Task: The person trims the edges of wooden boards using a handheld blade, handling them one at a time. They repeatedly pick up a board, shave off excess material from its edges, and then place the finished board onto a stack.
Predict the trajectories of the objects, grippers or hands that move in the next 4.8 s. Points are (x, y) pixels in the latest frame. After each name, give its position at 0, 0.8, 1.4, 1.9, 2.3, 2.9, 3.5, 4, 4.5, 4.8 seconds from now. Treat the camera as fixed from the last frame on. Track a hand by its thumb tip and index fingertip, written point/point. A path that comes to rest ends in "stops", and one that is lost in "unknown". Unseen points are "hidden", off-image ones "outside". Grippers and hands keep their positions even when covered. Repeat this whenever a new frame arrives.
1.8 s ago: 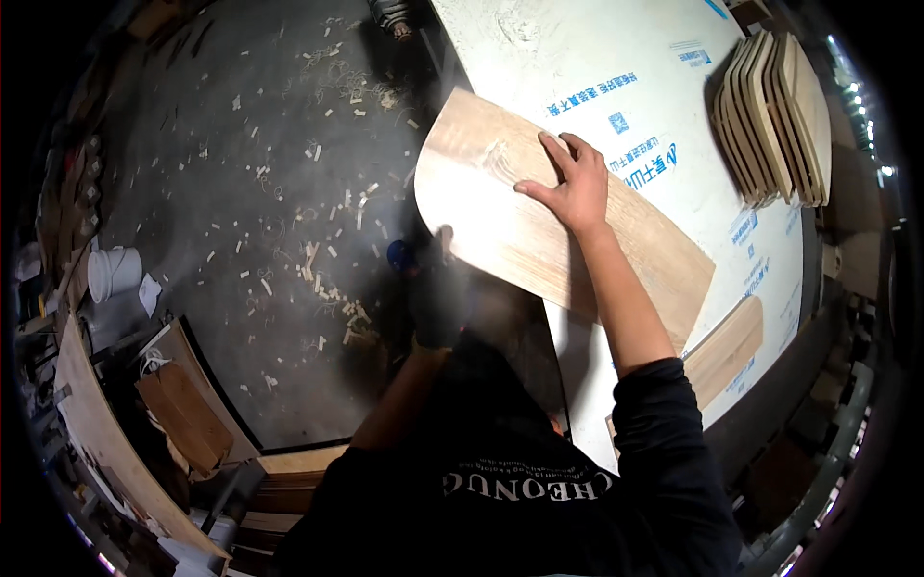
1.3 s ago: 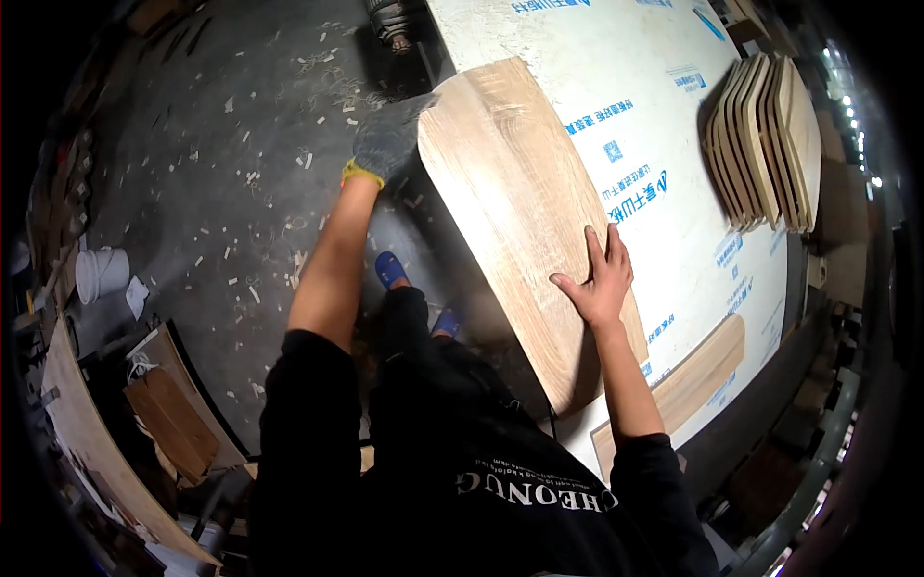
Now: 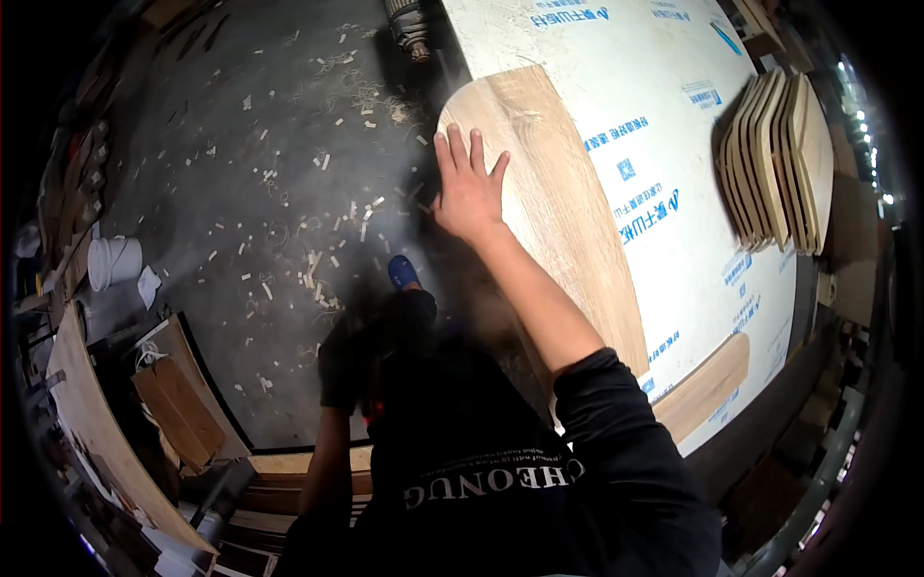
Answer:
light wooden board with a rounded corner: (552, 224) (538, 227) (530, 236) (536, 226) (538, 230) (546, 185) (543, 188) (555, 206) (554, 188) (554, 239)
orange and black utility knife: (372, 404) (382, 112) (384, 205) (407, 182) (467, 318) (466, 257) (453, 190) (452, 290) (452, 367) (414, 338)
left hand: (373, 343)/(366, 320) (441, 97)/(466, 85) (427, 191)/(458, 171) (442, 156)/(464, 132) (500, 301)/(510, 280) (492, 255)/(498, 240) (486, 184)/(498, 167) (484, 330)/(483, 324) (500, 382)/(503, 372) (416, 291)/(409, 264)
right hand: (436, 201)/(440, 140) (571, 303)/(600, 262) (577, 320)/(607, 282) (576, 308)/(608, 275) (574, 298)/(607, 266) (568, 235)/(606, 208) (568, 232)/(606, 207) (576, 237)/(611, 211) (582, 237)/(617, 210) (559, 320)/(594, 284)

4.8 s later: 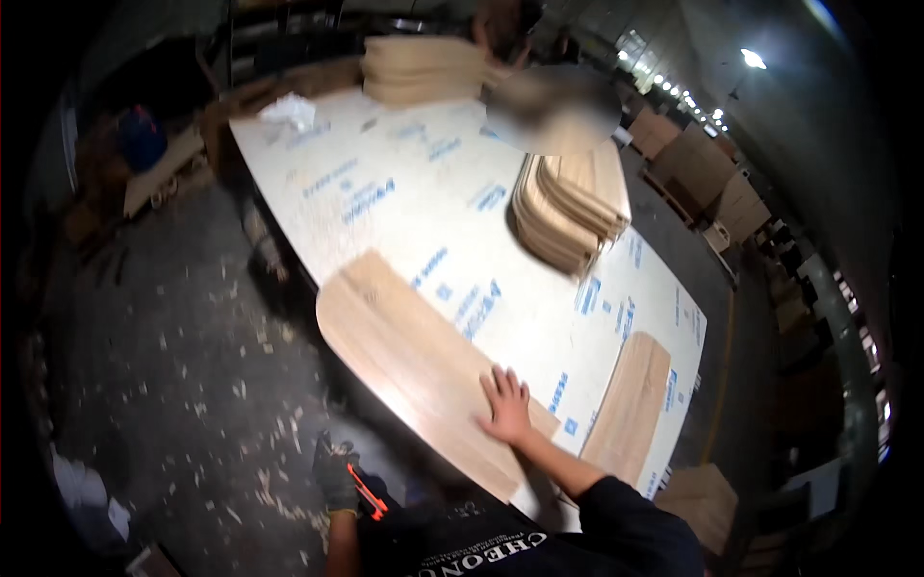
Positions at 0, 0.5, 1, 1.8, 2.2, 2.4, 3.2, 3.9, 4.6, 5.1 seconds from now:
light wooden board with a rounded corner: (426, 368) (426, 345) (427, 355) (419, 367) (417, 377) (428, 388) (424, 357) (422, 357) hidden hidden
orange and black utility knife: (361, 488) (307, 445) (263, 416) (275, 383) (282, 340) (283, 334) (263, 399) (265, 383) (296, 364) (293, 360)
left hand: (344, 449)/(331, 433) (285, 418)/(283, 407) (261, 382)/(266, 374) (282, 355)/(294, 348) (298, 327)/(308, 313) (319, 334)/(331, 322) (266, 362)/(275, 366) (272, 383)/(275, 374) (301, 365)/(307, 346) (300, 363)/(305, 341)
right hand: (465, 424)/(475, 383) (325, 336)/(337, 291) (367, 272)/(379, 270) (320, 330)/(345, 288) (315, 406)/(341, 339) (382, 464)/(384, 407) (317, 388)/(325, 342) (321, 387)/(318, 345) unknown

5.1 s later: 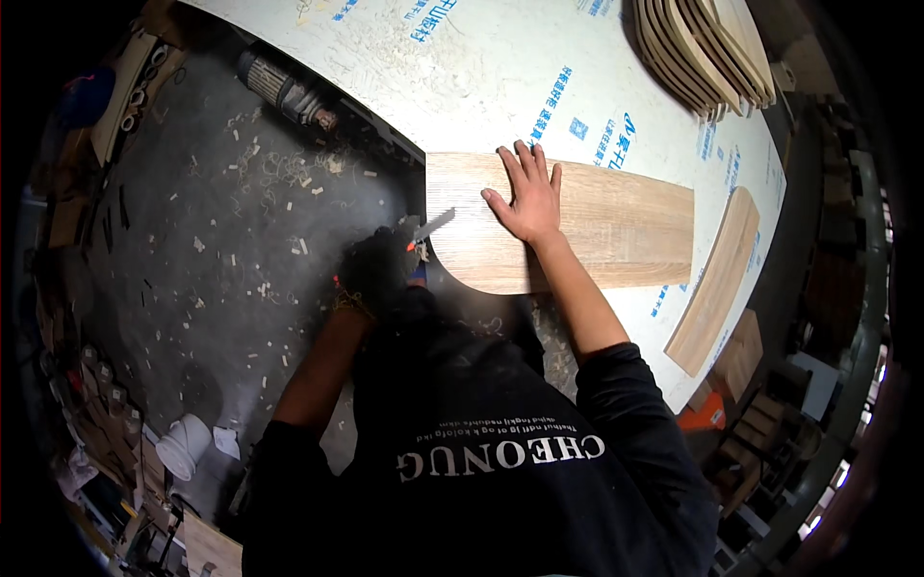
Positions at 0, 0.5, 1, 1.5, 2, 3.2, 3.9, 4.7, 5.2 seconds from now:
light wooden board with a rounded corner: hidden (563, 225) (560, 225) (564, 224) (565, 222) (532, 229) (664, 325) (727, 277) (727, 277)
light wooden board with a rounded corner: (742, 32) (742, 32) (742, 32) (742, 32) (742, 32) (742, 32) (742, 32) (742, 32) (739, 10)
orange and black utility knife: (401, 251) (391, 227) (366, 189) (396, 240) (417, 287) (373, 284) (640, 289) (591, 175) (544, 164)
left hand: (411, 253)/(408, 222) (399, 232)/(399, 211) (376, 201)/(372, 190) (413, 247)/(412, 243) (434, 287)/(427, 282) (371, 242)/(365, 228) (662, 283)/(659, 264) (620, 172)/(613, 171) (572, 155)/(566, 157)

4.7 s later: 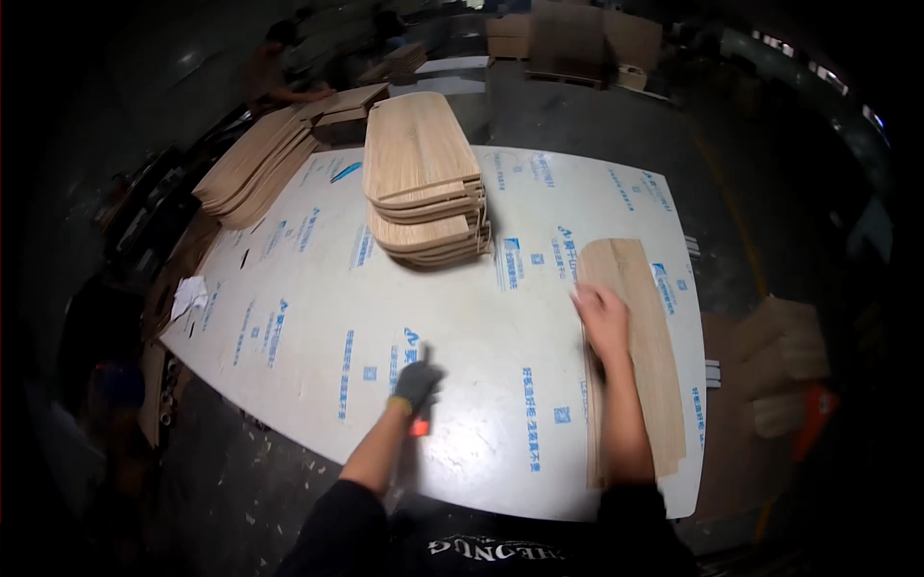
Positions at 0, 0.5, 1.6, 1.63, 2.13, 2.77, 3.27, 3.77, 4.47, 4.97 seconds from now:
light wooden board with a rounded corner: (419, 141) (421, 140) (510, 378) (506, 374) (520, 327) (520, 327) (520, 327) (536, 397) (389, 416) (322, 455)
orange and black utility knife: (423, 394) (390, 407) (410, 425) (416, 427) (312, 325) (298, 323) (230, 314) (385, 432) (340, 561) outside
stack of wooden boards: (424, 182) (424, 182) (424, 182) (424, 182) (436, 191) (421, 202) (357, 207) stops
left hand: (445, 373)/(444, 376) (404, 388)/(407, 390) (425, 434)/(433, 430) (423, 433)/(431, 428) (325, 324)/(319, 320) (313, 303)/(316, 303) (222, 283)/(229, 277) (399, 446)/(407, 429) (319, 535)/(324, 531) outside
right hand: (578, 302)/(584, 291) (496, 170)/(517, 180) (537, 458)/(561, 457) (542, 449)/(574, 450) (548, 231)/(534, 244) (497, 251)/(503, 254) (361, 275)/(380, 267) (552, 450)/(577, 454) (437, 449)/(439, 451) (355, 520)/(359, 509)

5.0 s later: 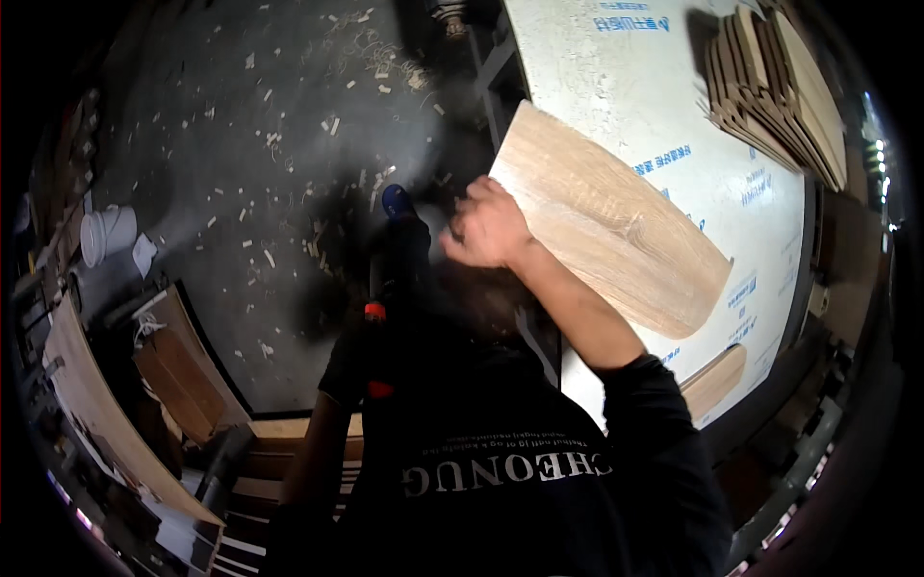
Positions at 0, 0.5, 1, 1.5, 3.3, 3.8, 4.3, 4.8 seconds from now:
light wooden board with a rounded corner: (614, 224) (590, 223) (585, 236) (572, 227) (625, 323) (613, 324) (615, 335) (618, 328)
orange and black utility knife: (377, 339) (411, 267) (447, 252) (408, 263) (372, 377) (423, 322) (406, 317) (465, 269)
left hand: (380, 324)/(391, 329) (413, 274)/(411, 241) (446, 257)/(441, 229) (405, 268)/(398, 264) (378, 362)/(390, 358) (415, 328)/(426, 300) (396, 324)/(411, 296) (452, 276)/(474, 249)
right hand: (450, 240)/(465, 231) (548, 178)/(583, 146) (612, 220)/(645, 202) (603, 216)/(634, 197) (455, 330)/(451, 311) (499, 294)/(476, 262) (494, 302)/(477, 269) (485, 301)/(477, 274)

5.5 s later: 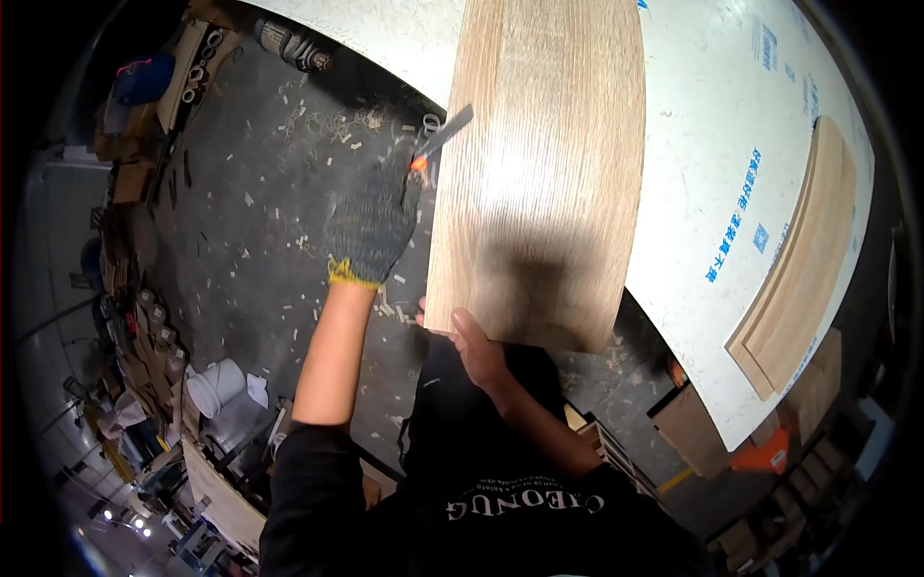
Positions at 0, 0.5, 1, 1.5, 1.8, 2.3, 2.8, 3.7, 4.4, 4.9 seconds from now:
light wooden board with a rounded corner: (546, 137) (532, 150) (538, 146) (574, 176) (519, 127) (507, 114) (500, 112) (486, 140) (494, 138) (608, 113)
orange and black utility knife: (414, 170) (410, 186) (408, 70) (438, 170) (388, 151) (363, 132) (335, 85) (316, 118) (317, 103) (374, 272)
left hand: (415, 187)/(409, 156) (410, 193)/(402, 164) (412, 78)/(399, 66) (442, 170)/(423, 155) (392, 157)/(378, 143) (366, 131)/(354, 124) (336, 83)/(327, 77) (313, 122)/(309, 106) (334, 108)/(331, 110) (392, 274)/(382, 248)
right hand: (457, 312)/(442, 290) (475, 360)/(458, 347) (489, 369)/(473, 351) (633, 188)/(671, 161) (550, 98)/(592, 69) (544, 84)/(581, 56) (544, 88)/(581, 57) (543, 121)/(567, 82) (528, 271)/(476, 207) (598, 183)/(590, 99)

